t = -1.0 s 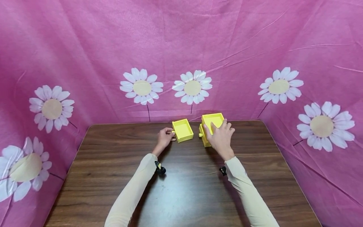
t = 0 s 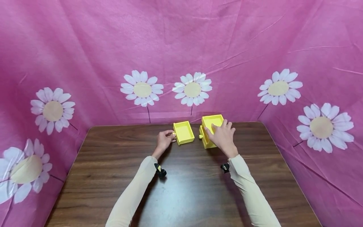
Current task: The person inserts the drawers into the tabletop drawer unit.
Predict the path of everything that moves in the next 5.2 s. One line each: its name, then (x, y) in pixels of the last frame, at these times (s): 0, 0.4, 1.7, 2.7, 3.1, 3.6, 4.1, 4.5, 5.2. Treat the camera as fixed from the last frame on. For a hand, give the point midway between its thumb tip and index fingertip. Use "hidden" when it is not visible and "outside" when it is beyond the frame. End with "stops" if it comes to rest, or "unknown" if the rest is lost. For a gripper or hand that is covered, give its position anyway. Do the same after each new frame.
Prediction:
small yellow drawer with knob: (184, 132) (184, 131) (188, 131) (193, 130) (194, 131) (195, 131) stops
left hand: (179, 135) (178, 134) (183, 134) (188, 133) (189, 133) (189, 133) (191, 133) stops

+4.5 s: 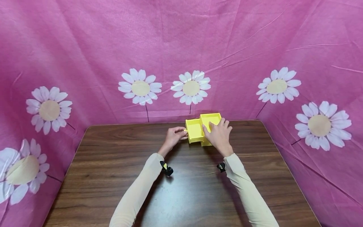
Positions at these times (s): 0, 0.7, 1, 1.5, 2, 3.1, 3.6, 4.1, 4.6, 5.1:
yellow tabletop drawer unit: (211, 128) (210, 128) (210, 128) (209, 128) (209, 128) (206, 129) (205, 128) (202, 128) stops
right hand: (210, 125) (210, 125) (209, 125) (208, 125) (208, 125) (205, 125) (204, 125) stops

